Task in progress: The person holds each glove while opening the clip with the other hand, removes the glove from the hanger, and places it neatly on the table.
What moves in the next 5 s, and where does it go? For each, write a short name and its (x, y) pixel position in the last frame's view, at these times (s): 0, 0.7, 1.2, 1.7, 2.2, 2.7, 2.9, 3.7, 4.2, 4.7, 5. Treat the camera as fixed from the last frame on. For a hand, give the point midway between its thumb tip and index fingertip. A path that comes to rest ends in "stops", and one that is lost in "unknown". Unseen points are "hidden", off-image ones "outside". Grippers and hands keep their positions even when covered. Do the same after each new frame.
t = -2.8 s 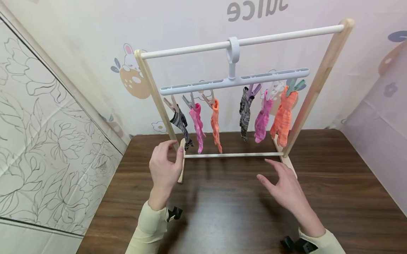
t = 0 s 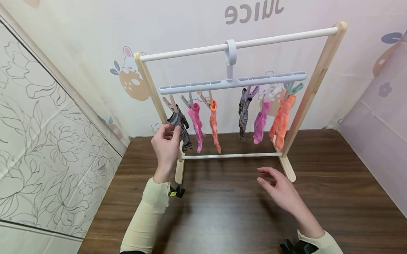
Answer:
black and gray striped glove: (181, 127) (179, 135) (183, 142) (188, 148) (186, 148) (184, 149) (184, 149) (185, 149) (186, 150) stops
left hand: (183, 127) (182, 137) (187, 142) (192, 148) (192, 148) (190, 149) (191, 150) stops
right hand: (265, 174) (267, 169) (266, 167) (259, 166) (253, 163) (243, 155) (237, 149) (212, 136) (207, 135) (203, 132) (196, 130)

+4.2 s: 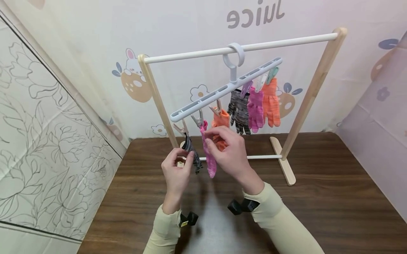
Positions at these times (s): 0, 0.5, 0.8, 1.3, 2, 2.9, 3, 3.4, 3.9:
black and gray striped glove: (193, 152) (193, 153) (194, 154) (198, 162) (201, 168) (198, 168) stops
right hand: (212, 137) (209, 135) (201, 132) (193, 129) (187, 128) stops

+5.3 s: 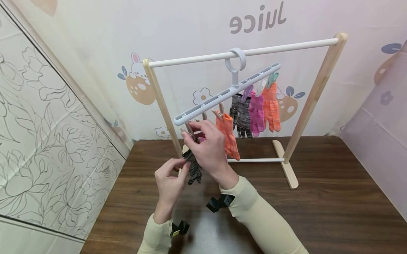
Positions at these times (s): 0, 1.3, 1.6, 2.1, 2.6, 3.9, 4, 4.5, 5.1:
black and gray striped glove: (193, 167) (190, 176) (189, 180) (190, 188) (192, 198) (188, 203) stops
left hand: (194, 162) (191, 173) (191, 176) (192, 184) (193, 191) (186, 190) (186, 190) stops

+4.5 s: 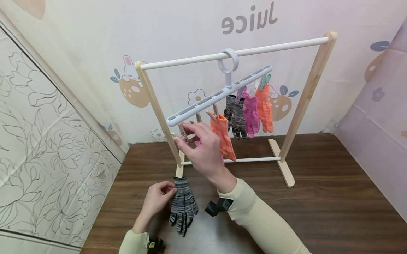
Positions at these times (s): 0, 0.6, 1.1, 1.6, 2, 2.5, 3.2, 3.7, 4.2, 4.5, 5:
left hand: (181, 191) (181, 190) (180, 192) (181, 192) (181, 191) (181, 190) (181, 184) (184, 177) (187, 171) (190, 169) (190, 166)
right hand: (183, 132) (184, 132) (184, 133) (185, 133) (185, 132) (186, 132) (187, 133) (190, 135) (197, 137) (200, 139) (212, 142)

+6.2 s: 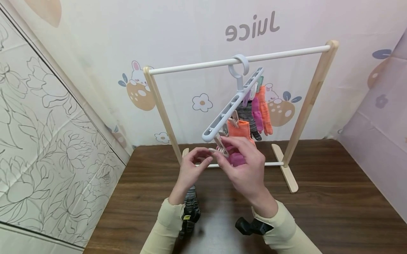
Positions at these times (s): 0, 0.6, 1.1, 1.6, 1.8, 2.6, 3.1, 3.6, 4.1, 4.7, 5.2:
pink glove: (237, 159) (237, 159) (237, 159) (218, 154) (218, 156) (216, 157) stops
right hand: (224, 146) (224, 146) (224, 146) (230, 142) (231, 140) (225, 129) (220, 127) (216, 126) stops

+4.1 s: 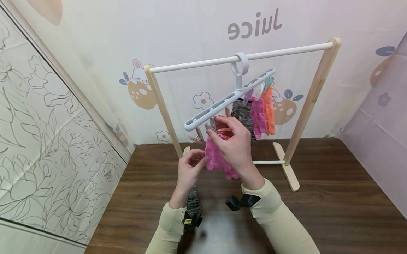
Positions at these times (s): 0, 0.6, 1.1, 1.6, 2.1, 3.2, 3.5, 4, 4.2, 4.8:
pink glove: (216, 156) (216, 155) (216, 155) (216, 156) (217, 159) (209, 167) (211, 173) (214, 183) (216, 188) (221, 199)
left hand: (213, 156) (214, 155) (213, 157) (212, 160) (212, 160) (210, 165) (211, 169) (215, 180) (218, 184) (223, 194)

